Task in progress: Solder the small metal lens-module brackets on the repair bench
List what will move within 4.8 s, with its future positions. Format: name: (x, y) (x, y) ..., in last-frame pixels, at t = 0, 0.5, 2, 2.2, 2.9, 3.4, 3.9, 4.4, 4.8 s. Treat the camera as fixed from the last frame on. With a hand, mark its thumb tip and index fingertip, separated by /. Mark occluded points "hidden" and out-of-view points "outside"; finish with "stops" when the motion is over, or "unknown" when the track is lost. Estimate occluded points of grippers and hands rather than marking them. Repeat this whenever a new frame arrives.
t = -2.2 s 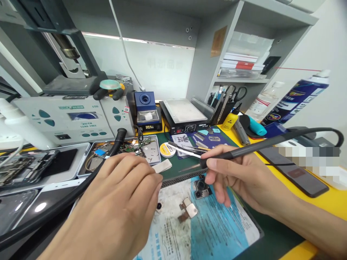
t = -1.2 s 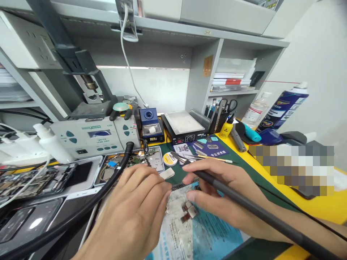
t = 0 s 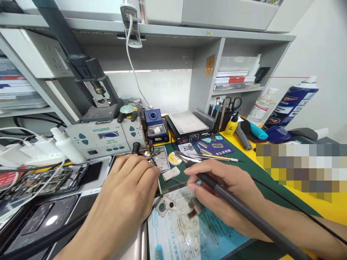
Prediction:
black soldering iron: (230, 199) (237, 196) (238, 193) (240, 192) (241, 195) (248, 192) (251, 141) (245, 155) (241, 159)
thin solder wire: hidden hidden (175, 176) (179, 176) (184, 181) (193, 183) (187, 182) (189, 184) (190, 186)
left hand: (159, 174)/(161, 175) (154, 171)/(158, 170) (153, 173)/(160, 173) (156, 175)/(163, 177) (169, 184)/(176, 183) (180, 191)/(188, 191) (172, 189)/(182, 192) (176, 192)/(185, 195) (181, 198)/(186, 199)
right hand: (192, 184)/(185, 179) (196, 179)/(190, 168) (200, 179)/(194, 168) (202, 177)/(195, 166) (200, 180)/(194, 171) (205, 184)/(198, 172) (226, 144)/(225, 151) (216, 166)/(219, 168) (216, 169)/(218, 171)

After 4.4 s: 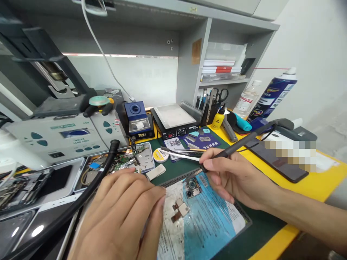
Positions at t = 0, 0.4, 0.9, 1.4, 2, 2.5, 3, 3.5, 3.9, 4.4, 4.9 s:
black soldering iron: (232, 149) (228, 154) stops
left hand: (157, 196)/(168, 199) (163, 201)/(169, 202) (165, 199)/(169, 199) (166, 197)/(169, 199) (165, 197)/(170, 199) stops
right hand: (202, 162)/(205, 164) (201, 166)/(204, 168) (199, 168)/(203, 170) (199, 168)/(202, 169) (199, 168)/(202, 169) (198, 168)/(200, 169) stops

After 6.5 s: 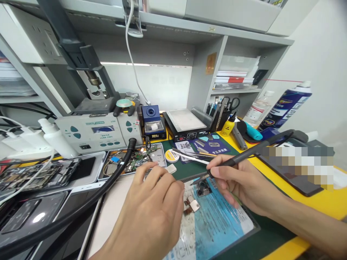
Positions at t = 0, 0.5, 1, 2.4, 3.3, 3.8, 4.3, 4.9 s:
black soldering iron: (241, 157) (241, 157) (243, 157) (250, 177) (252, 184) stops
left hand: (181, 190)/(183, 196) (180, 188)/(183, 195) (178, 188)/(183, 190) (191, 213)/(182, 226) (188, 209)/(182, 224) (191, 211)/(181, 226) (189, 211)/(181, 225) (189, 212)/(181, 226)
right hand: (209, 168)/(210, 170) (207, 169)/(210, 172) (209, 168)/(211, 170) (217, 189)/(220, 190) (219, 195)/(221, 197) stops

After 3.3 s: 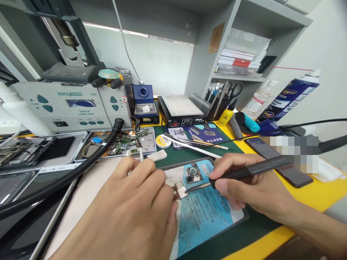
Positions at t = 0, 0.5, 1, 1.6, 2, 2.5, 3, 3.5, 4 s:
left hand: (175, 196)/(167, 211) (178, 198)/(165, 214) (175, 198)/(165, 212) (175, 199)/(165, 213) (176, 198)/(164, 212) (175, 199)/(165, 213) (176, 199)/(164, 211) (173, 203)/(163, 213) (173, 201)/(163, 213)

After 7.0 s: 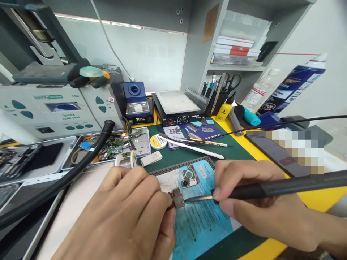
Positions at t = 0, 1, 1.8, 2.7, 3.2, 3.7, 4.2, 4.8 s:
black soldering iron: (263, 190) (261, 191) (263, 190) (259, 179) (253, 176) (251, 175) (250, 176) (252, 177)
right hand: (217, 205)/(219, 209) (217, 203)/(220, 209) (218, 202)/(220, 211) (212, 191)/(217, 196) (203, 195)/(217, 195) (203, 193)/(217, 195) (201, 194)/(215, 196) (202, 188)/(215, 195)

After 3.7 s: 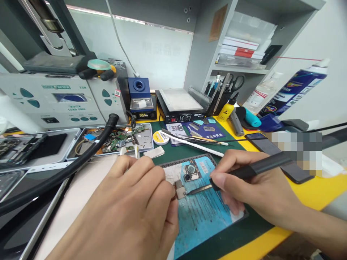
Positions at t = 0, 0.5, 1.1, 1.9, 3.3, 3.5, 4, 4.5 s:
right hand: (206, 186)/(219, 188) (204, 186)/(217, 188) (205, 180)/(217, 187) (204, 178)/(217, 188) (201, 183)/(220, 188) (203, 178)/(220, 187) (202, 182)/(218, 188) (202, 181)/(217, 187)

